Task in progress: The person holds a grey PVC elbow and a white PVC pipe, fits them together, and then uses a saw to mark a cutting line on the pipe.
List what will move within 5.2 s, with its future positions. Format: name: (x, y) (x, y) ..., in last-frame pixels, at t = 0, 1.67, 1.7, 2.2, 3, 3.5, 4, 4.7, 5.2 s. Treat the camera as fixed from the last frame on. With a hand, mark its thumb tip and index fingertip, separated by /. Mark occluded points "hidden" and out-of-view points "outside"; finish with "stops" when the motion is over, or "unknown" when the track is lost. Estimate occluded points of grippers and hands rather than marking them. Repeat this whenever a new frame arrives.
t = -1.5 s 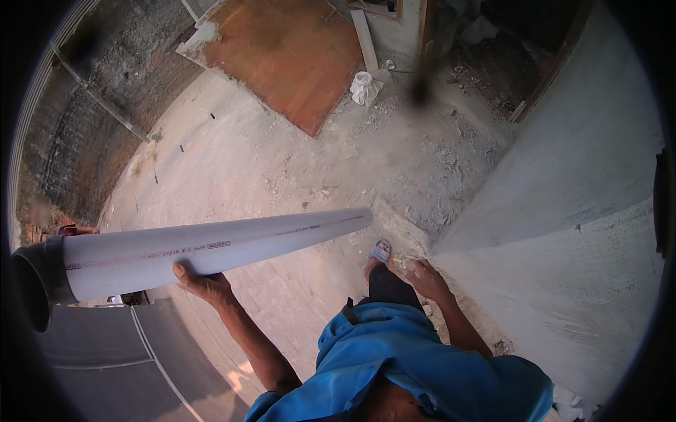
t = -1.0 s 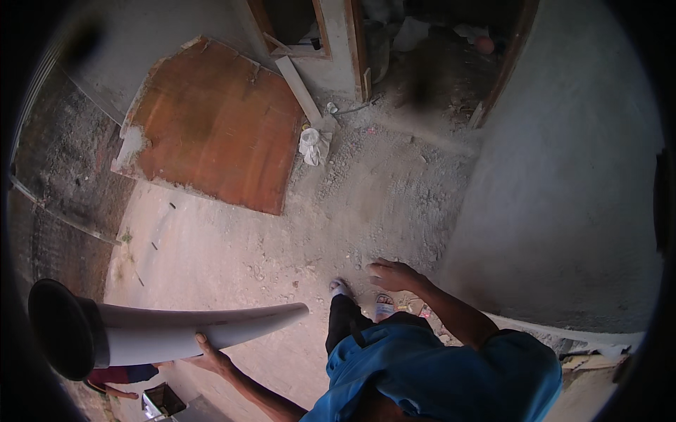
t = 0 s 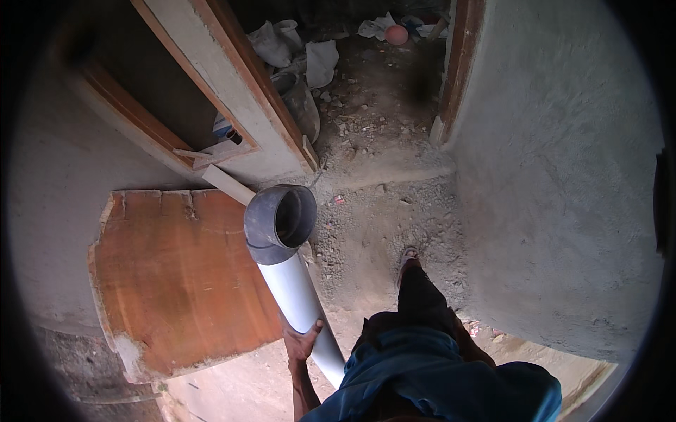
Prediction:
white PVC pipe with grey elbow: (297, 299) (339, 41) (342, 38) (355, 15) outside outside outside outside outside
left hand: (325, 322)/(291, 303) (358, 41)/(334, 49) (359, 38)/(335, 45) (371, 14)/(350, 19) outside outside outside outside outside
right hand: (449, 310)/(440, 310) (439, 134)/(439, 142) (437, 128)/(438, 136) (413, 65)/(414, 72) (431, 36)/(432, 41) (419, 24)/(421, 30) (439, 7)/(448, 9) (475, 16)/(478, 25) outside

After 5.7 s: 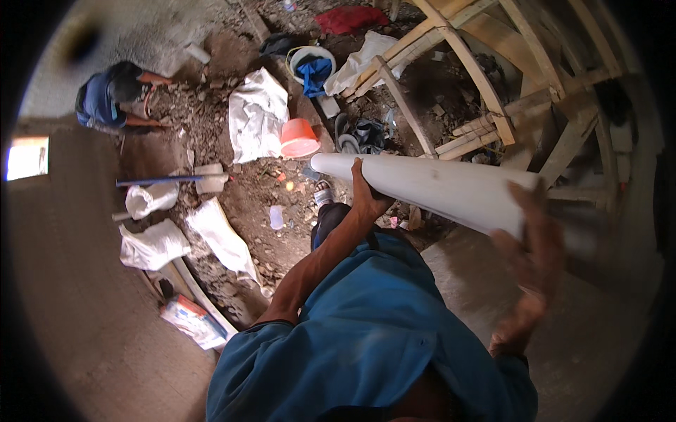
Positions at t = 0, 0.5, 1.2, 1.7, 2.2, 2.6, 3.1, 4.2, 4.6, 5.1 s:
white PVC pipe with grey elbow: (389, 177) (334, 186) (305, 173) (362, 114) (332, 26) outside outside outside (128, 15) (116, 29)
left hand: (361, 157)/(386, 157) (333, 175)/(362, 171) (261, 237)/(271, 235) (323, 253)/(332, 257) (296, 210)/(300, 214) (169, 94)/(194, 84) outside (168, 54)/(187, 55) (152, 54)/(165, 43) (134, 63)/(140, 58)
right hand: (493, 241)/(510, 193) (361, 233)/(332, 207) (359, 157)/(350, 141) (481, 12)/(481, 5) outside unknown

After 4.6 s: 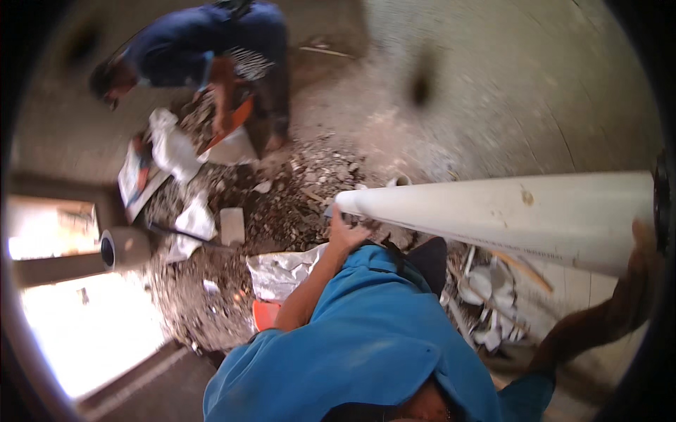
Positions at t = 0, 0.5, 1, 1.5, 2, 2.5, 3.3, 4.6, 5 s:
white PVC pipe with grey elbow: (396, 206) (411, 112) (402, 65) (346, 65) (339, 34) (341, 47) (357, 49) (410, 93) (408, 116)
thin hacksaw blade: hidden hidden hidden hidden hidden hidden (345, 56) (319, 91) (309, 125)
left hand: (339, 201)/(365, 209) (349, 139)/(365, 139) (361, 101)/(374, 104) (335, 55)/(358, 59) (327, 34)/(347, 33) (338, 33)/(351, 44) (352, 36)/(359, 53) (405, 89)/(411, 107) (405, 110)/(412, 129)
right hand: (634, 249)/(633, 217) (547, 59)/(546, 45) (471, 29)/(461, 17) outside (352, 15)/(354, 18) (338, 50)/(341, 52) (352, 57)/(353, 57) (326, 71)/(327, 75) (317, 107)/(317, 113)

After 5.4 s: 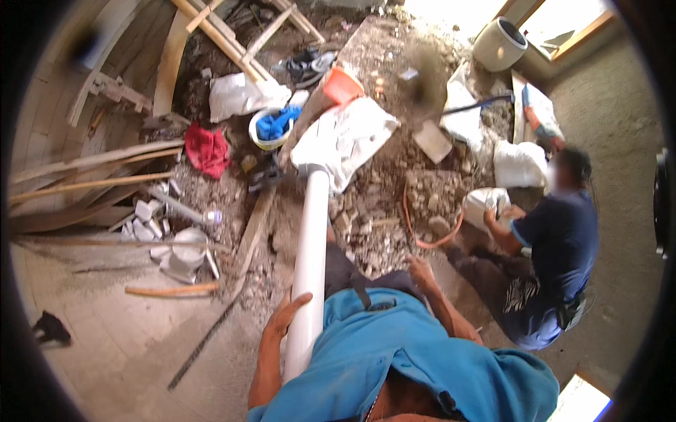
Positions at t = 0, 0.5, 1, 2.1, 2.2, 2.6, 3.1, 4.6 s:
white PVC pipe with grey elbow: (307, 290) (281, 186) (346, 55) outside outside outside outside outside
thin hacksaw blade: (406, 241) (392, 155) (438, 57) hidden hidden outside hidden outside
left hand: (311, 299)/(300, 288) (285, 190)/(278, 184) (342, 53)/(323, 63) outside outside outside outside outside
right hand: (407, 257)/(403, 266) (389, 159)/(381, 171) (433, 64)/(427, 69) outside outside outside outside outside

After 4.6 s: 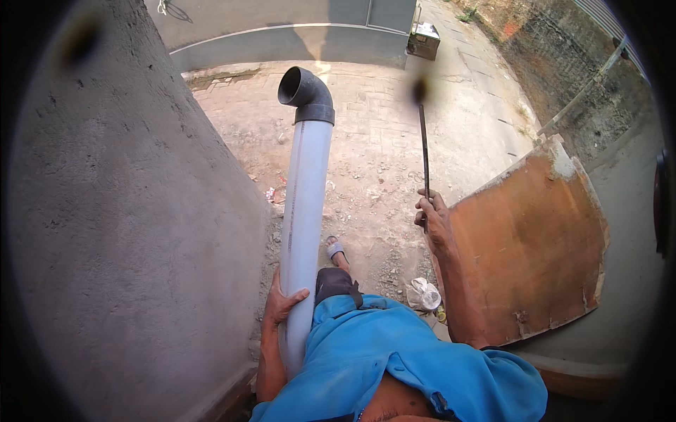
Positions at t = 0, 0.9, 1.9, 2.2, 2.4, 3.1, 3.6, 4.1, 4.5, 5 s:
white PVC pipe with grey elbow: (300, 253) (301, 122) (241, 84) (229, 78) (221, 81) (183, 111) (184, 148) (194, 166) (185, 159) (187, 159)
thin hacksaw blade: (426, 153) (364, 53) (277, 38) (242, 21) (207, 11) (134, 49) (149, 135) (155, 151) (160, 163) (160, 163)
left hand: (310, 293)/(291, 264) (309, 133)/(290, 131) (244, 76)/(239, 92) (230, 70)/(227, 87) (223, 73)/(221, 89) (186, 103)/(181, 120) (190, 143)/(182, 154) (203, 161)/(193, 169) (187, 155)/(179, 166) (188, 154)/(181, 165)
right hand: (423, 199)/(418, 194) (361, 66)/(356, 77) (282, 43)/(282, 47) (247, 27)/(244, 31) (212, 14)/(208, 16) (140, 48)/(140, 48) (154, 132)/(158, 133) (160, 153)/(163, 157) (168, 153)/(168, 156) (170, 152)/(172, 154)

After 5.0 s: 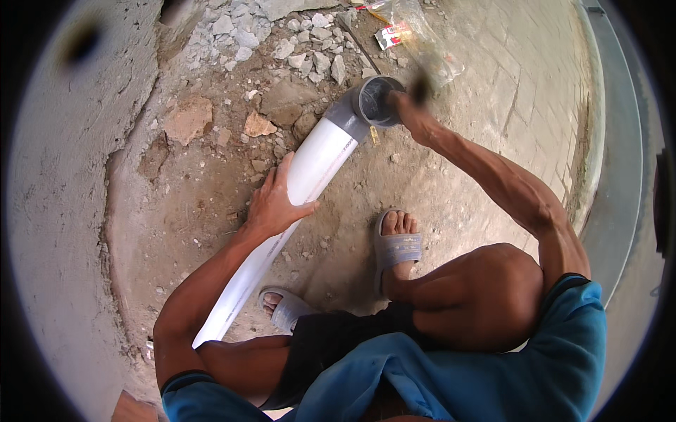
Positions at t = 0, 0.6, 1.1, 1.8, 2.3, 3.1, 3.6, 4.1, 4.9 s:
white PVC pipe with grey elbow: (289, 200) (292, 179) (287, 187) (287, 180) (293, 188) (282, 189) (289, 184) (289, 182) (280, 189)
thin hacksaw blade: (361, 49) (361, 49) (330, 103) (316, 110) (313, 122) (314, 127) (312, 129) (313, 128) (333, 135)
left hand: (314, 207)/(285, 153) (300, 202)/(273, 151) (303, 201)/(275, 151) (331, 137)/(303, 118) (314, 133)/(295, 133) (315, 135)/(294, 131) (312, 134)/(293, 131) (314, 134)/(294, 131) (328, 170)/(295, 130)
right hand: (389, 95)/(379, 99) (429, 42)/(427, 35) (362, 135)/(367, 133) (360, 154)/(345, 119) (355, 165)/(335, 132) (349, 168)/(330, 131) (347, 168)/(331, 132) (348, 167)/(331, 133) (362, 177)/(341, 140)

